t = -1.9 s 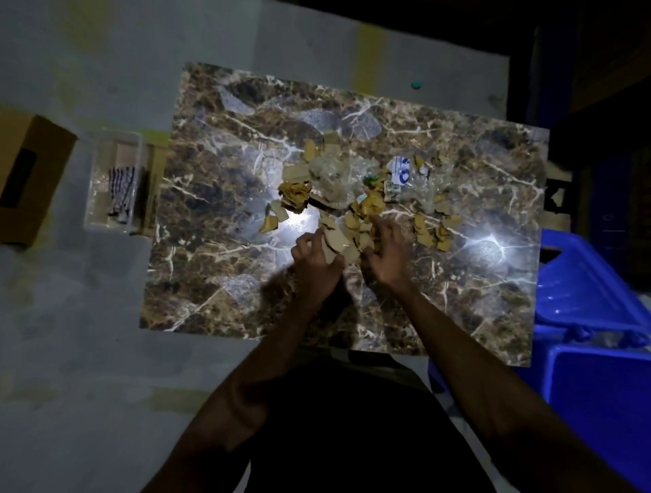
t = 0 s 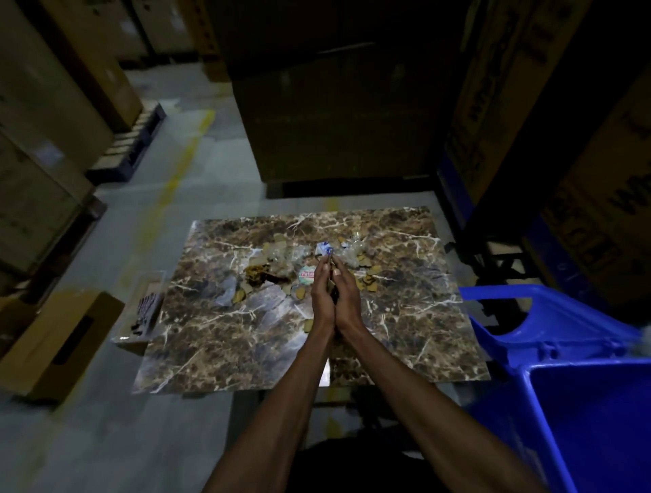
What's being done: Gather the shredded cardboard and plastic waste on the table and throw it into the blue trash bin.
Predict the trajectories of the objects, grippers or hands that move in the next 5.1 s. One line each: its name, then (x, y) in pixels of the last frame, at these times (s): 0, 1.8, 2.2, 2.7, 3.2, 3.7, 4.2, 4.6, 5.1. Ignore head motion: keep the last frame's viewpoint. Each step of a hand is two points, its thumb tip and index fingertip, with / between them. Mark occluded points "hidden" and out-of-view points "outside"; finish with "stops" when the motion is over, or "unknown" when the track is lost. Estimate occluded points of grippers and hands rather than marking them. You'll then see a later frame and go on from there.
handful of cardboard scraps: hidden (632, 438) (602, 487) (602, 487) hidden hidden hidden hidden hidden
handful of cardboard and plastic scraps: hidden hidden hidden (325, 308) (325, 308) (325, 308) (325, 308) (317, 302) (305, 293)

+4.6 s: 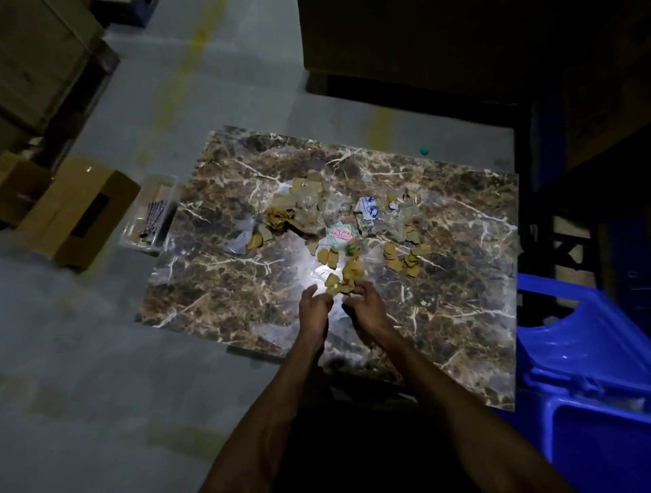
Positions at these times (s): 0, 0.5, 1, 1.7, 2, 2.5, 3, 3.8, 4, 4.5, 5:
handful of cardboard and plastic scraps: (344, 273) (332, 258) (309, 257) (308, 265) (309, 264) (320, 267) (365, 288) (542, 470) outside outside outside
left hand: (329, 304)/(319, 291) (297, 263)/(290, 248) (256, 237)/(232, 216) (281, 249)/(274, 233) (301, 261)/(301, 246) (320, 262)/(319, 246) (364, 291)/(362, 266) (541, 484)/(562, 459) outside outside outside
right hand: (344, 304)/(350, 288) (331, 252)/(352, 232) (305, 260)/(320, 246) (325, 258)/(343, 247) (306, 260)/(320, 247) (315, 264)/(326, 247) (377, 292)/(383, 267) outside/(604, 491) outside outside outside

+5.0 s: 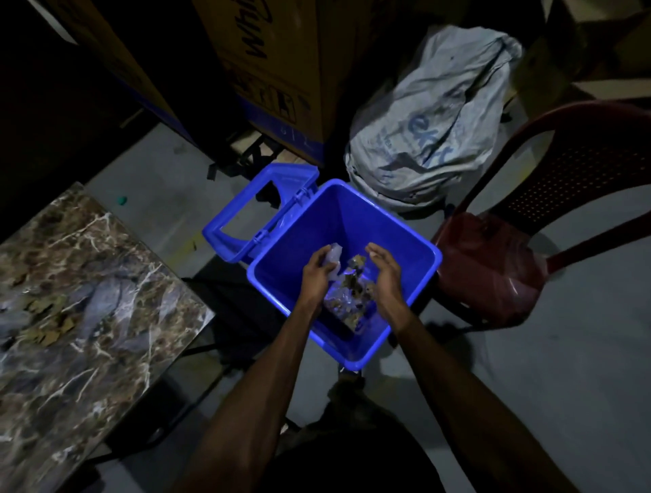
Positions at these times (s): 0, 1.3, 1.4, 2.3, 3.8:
left hand: (333, 267)/(329, 254) (101, 448)/(106, 433) (95, 448)/(100, 433) (45, 404)/(45, 401) outside
right hand: (369, 260)/(368, 250) (134, 423)/(128, 421) (125, 419)/(116, 420) (79, 349)/(72, 348) (14, 307)/(25, 292)

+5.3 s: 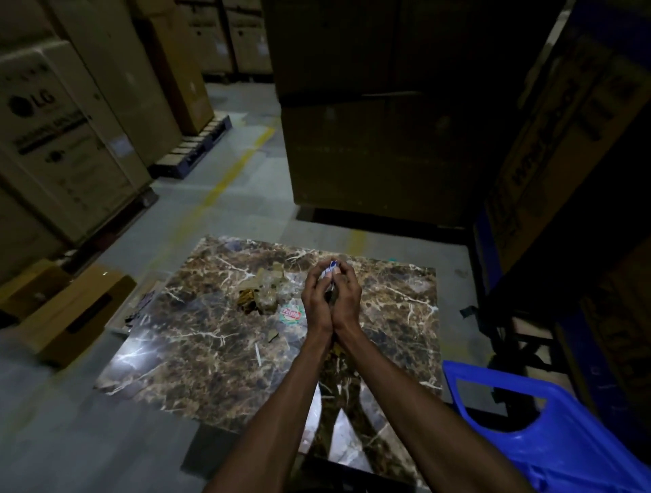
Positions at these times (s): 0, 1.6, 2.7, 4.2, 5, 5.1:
crumpled blue-and-white plastic wrapper: (332, 274) outside outside hidden hidden hidden
small pile of brown cardboard pieces: (339, 340) (339, 340) (339, 340) (339, 340) (326, 337) (309, 337)
left hand: (327, 277)/(331, 266) outside outside (255, 410)/(260, 405) (267, 361)/(254, 344) (266, 357)/(257, 344)
right hand: (332, 272)/(329, 265) outside outside (292, 402)/(287, 395) (317, 351)/(335, 333) (303, 351)/(318, 331)

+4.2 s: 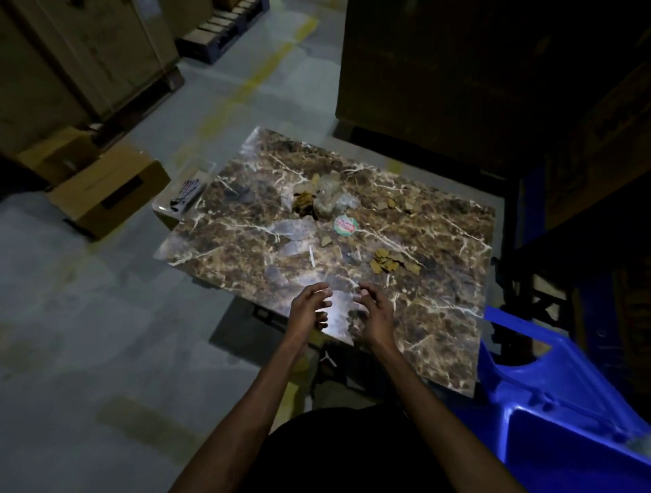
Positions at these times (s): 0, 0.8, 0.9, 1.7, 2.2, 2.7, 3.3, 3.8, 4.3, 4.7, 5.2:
crumpled clear plastic with brown scraps: (324, 195) (324, 195) (324, 195) (324, 195) (331, 198) (337, 201) (353, 184) (412, 216) (524, 327) (572, 445) (491, 487)
small pile of brown cardboard pieces: (392, 262) (380, 249) (362, 246) (316, 228) stops
left hand: (329, 292)/(331, 289) (324, 258)/(309, 241) (321, 255)/(311, 243) (295, 213)/(293, 201) (314, 177)/(313, 183) (330, 194)/(333, 191) (352, 185)/(355, 180) (401, 228)/(407, 226) (528, 371)/(539, 367) outside outside
right hand: (360, 293)/(357, 287) (372, 259)/(390, 247) (358, 256)/(372, 241) (332, 223)/(340, 213) (329, 189)/(340, 192) (338, 189)/(339, 185) (358, 183)/(360, 180) (406, 224)/(410, 225) (536, 366)/(539, 359) outside outside

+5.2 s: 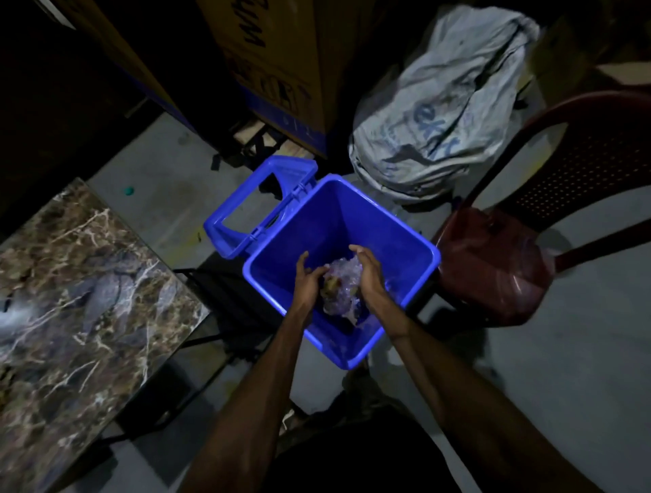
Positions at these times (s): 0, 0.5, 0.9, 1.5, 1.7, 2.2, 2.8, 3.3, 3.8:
small pile of brown cardboard pieces: outside outside outside outside outside outside outside (1, 378) outside
left hand: (327, 270)/(310, 254) (287, 303)/(281, 290) (176, 390)/(175, 376) (59, 483)/(62, 471) (22, 479)/(22, 468) outside outside outside outside
right hand: (356, 256)/(348, 251) (312, 292)/(304, 285) (197, 377)/(187, 371) (95, 453)/(85, 450) (49, 447)/(38, 446) (20, 403)/(11, 403) outside outside outside

